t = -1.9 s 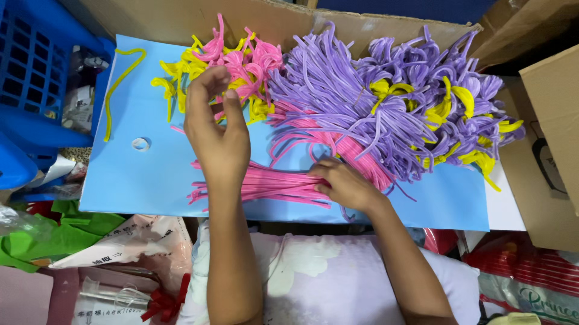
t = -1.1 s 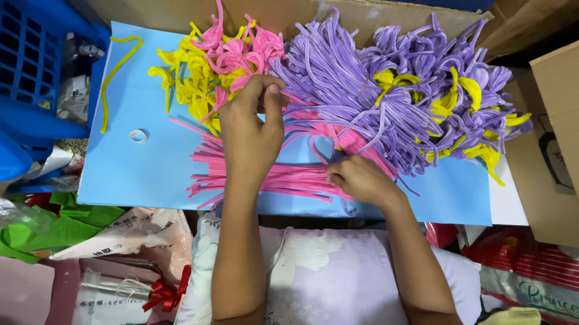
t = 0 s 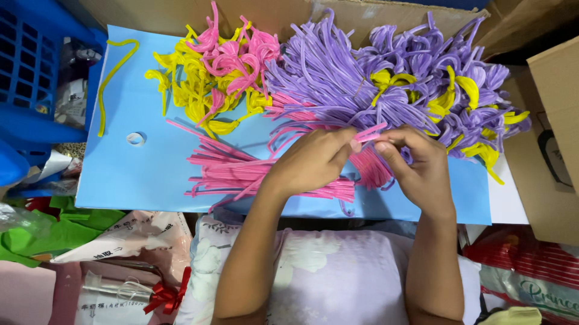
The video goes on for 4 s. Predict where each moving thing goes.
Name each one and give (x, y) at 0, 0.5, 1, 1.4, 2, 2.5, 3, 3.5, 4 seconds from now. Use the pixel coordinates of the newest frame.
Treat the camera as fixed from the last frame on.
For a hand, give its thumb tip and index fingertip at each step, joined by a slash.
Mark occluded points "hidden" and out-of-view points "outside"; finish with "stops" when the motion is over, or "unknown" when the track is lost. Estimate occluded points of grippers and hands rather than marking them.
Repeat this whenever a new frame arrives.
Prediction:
small bunch of pink pipe cleaners: (360, 138) (376, 144) (212, 62) (140, 132) (267, 85) (395, 138) (399, 145) (402, 154) (407, 165)
left hand: (346, 148)/(360, 143) (360, 149)/(375, 155) (208, 80)/(232, 96) (9, 160)/(28, 141) (268, 93)/(290, 98) (378, 145)/(381, 155) (390, 151)/(396, 164) (392, 158)/(394, 182) (402, 175)/(404, 191)
right hand: (375, 145)/(376, 140) (388, 140)/(392, 142) (303, 182)/(290, 173) (284, 207)/(268, 189) (333, 153)/(323, 141) (423, 135)/(433, 116) (408, 145)/(413, 135) (414, 154)/(420, 139) (414, 158)/(412, 155)

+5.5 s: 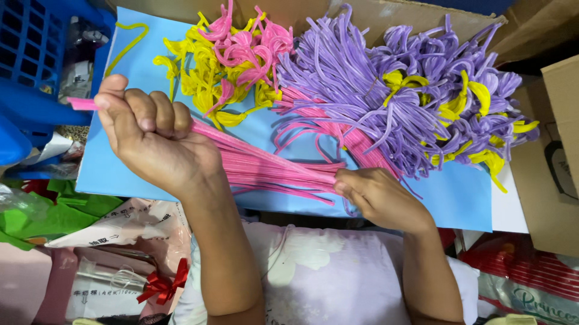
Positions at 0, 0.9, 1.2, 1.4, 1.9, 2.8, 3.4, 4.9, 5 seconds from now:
small bunch of pink pipe cleaners: (222, 140) (381, 151) (383, 138) (383, 141) (384, 160) (394, 166) (400, 163) (315, 127) (323, 139)
left hand: (101, 99)/(122, 84) (364, 162)/(369, 168) (364, 147)/(373, 160) (366, 151)/(372, 167) (382, 163)/(364, 184) (393, 171)/(373, 191) (395, 174)/(380, 195) (286, 73)/(300, 80) (287, 73)/(298, 82)
right hand: (340, 186)/(350, 197) (384, 155)/(388, 179) (405, 146)/(392, 143) (393, 154)/(401, 137) (391, 170)/(393, 165) (395, 176)/(404, 165) (403, 166)/(417, 162) (340, 171)/(339, 142) (344, 174)/(341, 147)

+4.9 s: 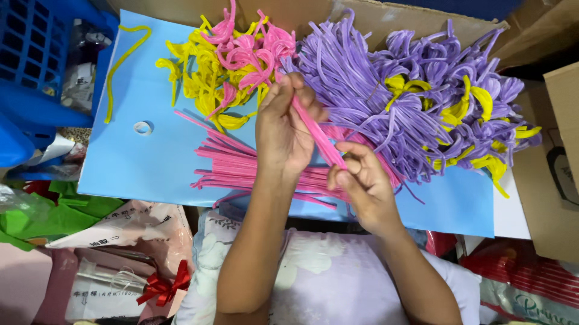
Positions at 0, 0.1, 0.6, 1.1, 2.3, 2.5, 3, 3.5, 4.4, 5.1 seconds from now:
small bunch of pink pipe cleaners: (315, 131) (322, 143) (351, 135) (341, 149) (310, 152) (328, 156) (325, 152) (339, 146) (385, 163) (426, 165)
left hand: (286, 78)/(300, 85) (287, 77)/(298, 87) (355, 96)/(371, 116) (317, 84)/(336, 99) (278, 69)/(291, 95) (320, 80)/(332, 101) (293, 81)/(310, 96) (317, 77)/(337, 99) (390, 155)/(386, 178) (427, 158)/(403, 187)
right hand: (340, 175)/(338, 147) (344, 179)/(340, 151) (349, 166)/(339, 140) (354, 164)/(346, 191) (339, 175)/(314, 177) (336, 181)/(320, 193) (331, 175)/(331, 200) (365, 168)/(358, 173) (398, 151)/(393, 168) (424, 164)/(424, 162)

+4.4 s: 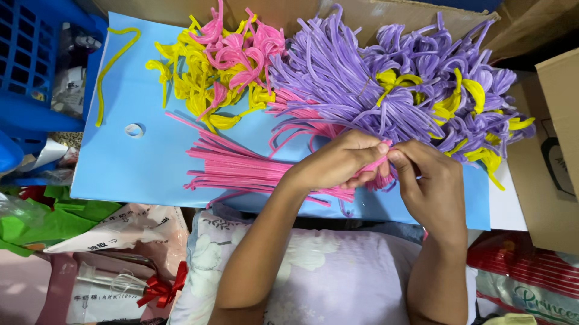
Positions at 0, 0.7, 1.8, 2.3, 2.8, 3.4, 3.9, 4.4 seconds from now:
small bunch of pink pipe cleaners: (376, 159) (417, 159) (376, 112) (372, 125) (346, 132) stops
single pink pipe cleaner: (213, 135) (213, 135) (213, 135) (213, 135) (213, 135) (213, 135) (213, 135) (209, 147)
left hand: (382, 150)/(378, 173) (417, 152)/(395, 182) (385, 116)/(394, 96) (247, 152)/(252, 142) (264, 159)/(267, 152) (264, 149)/(264, 144) (253, 144)/(253, 138) (195, 126)/(189, 124)
right hand: (389, 146)/(385, 163) (416, 159)/(416, 157) (380, 135)/(381, 127) (383, 133)/(381, 137) (359, 144)/(357, 149) (354, 148)/(355, 152) stops

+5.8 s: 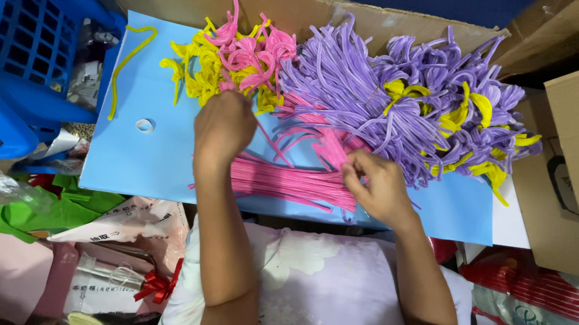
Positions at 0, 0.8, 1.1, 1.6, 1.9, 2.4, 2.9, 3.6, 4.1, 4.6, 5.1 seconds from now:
small bunch of pink pipe cleaners: (332, 150) (341, 159) (352, 151) (373, 137) (372, 144) (396, 151) (390, 162) (384, 162) (345, 121) (360, 128) (365, 142)
single pink pipe cleaner: (264, 133) (341, 125) (377, 150) (393, 110) (389, 130) (381, 128) (383, 139) (391, 152) (357, 111) (372, 122) (388, 174)
left hand: (249, 108)/(248, 118) (334, 155)/(341, 152) (344, 180)/(379, 175) (356, 134)/(367, 113) (394, 139)/(389, 139) (389, 130)/(392, 139) (390, 133)/(386, 149) (396, 139)/(396, 151) (326, 71)/(348, 61) (312, 66)/(338, 57) (396, 112)/(422, 116)
right hand: (345, 167)/(347, 169) (337, 162)/(344, 173) (350, 160)/(344, 163) (378, 152)/(372, 152) (382, 151)/(378, 161) (416, 175)/(414, 150) (399, 175)/(396, 149) (404, 158)/(406, 153) (411, 160)/(418, 144) (538, 170)/(482, 141) (464, 147)/(463, 144)

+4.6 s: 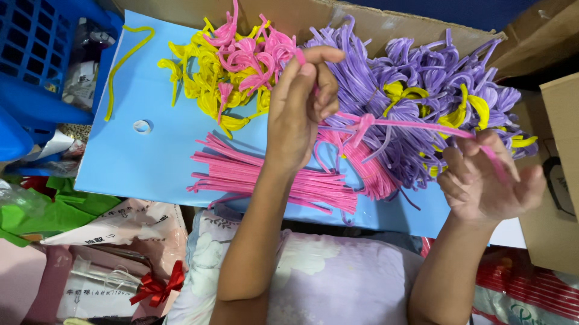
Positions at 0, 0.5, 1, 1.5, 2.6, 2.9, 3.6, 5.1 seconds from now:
small bunch of pink pipe cleaners: (362, 128) (367, 142) (373, 156) (379, 172) (354, 165) (348, 166) (330, 177) (354, 121)
single pink pipe cleaner: (375, 122) (389, 174) (390, 171) (390, 167) (354, 163) (348, 164) (329, 175) (362, 81)
left hand: (314, 66)/(340, 58) (398, 113)/(423, 116) (432, 138)/(465, 127) (378, 102)/(400, 121) (322, 72)/(342, 91) (301, 72)/(322, 87) (291, 86)/(311, 102) (363, 88)/(384, 85)
right hand: (536, 170)/(482, 141) (464, 147)/(462, 144) (420, 152)/(419, 155) (438, 153)/(431, 132) (358, 172)/(341, 165) (350, 172)/(338, 176) (331, 182)/(327, 196) (352, 122)/(339, 150)

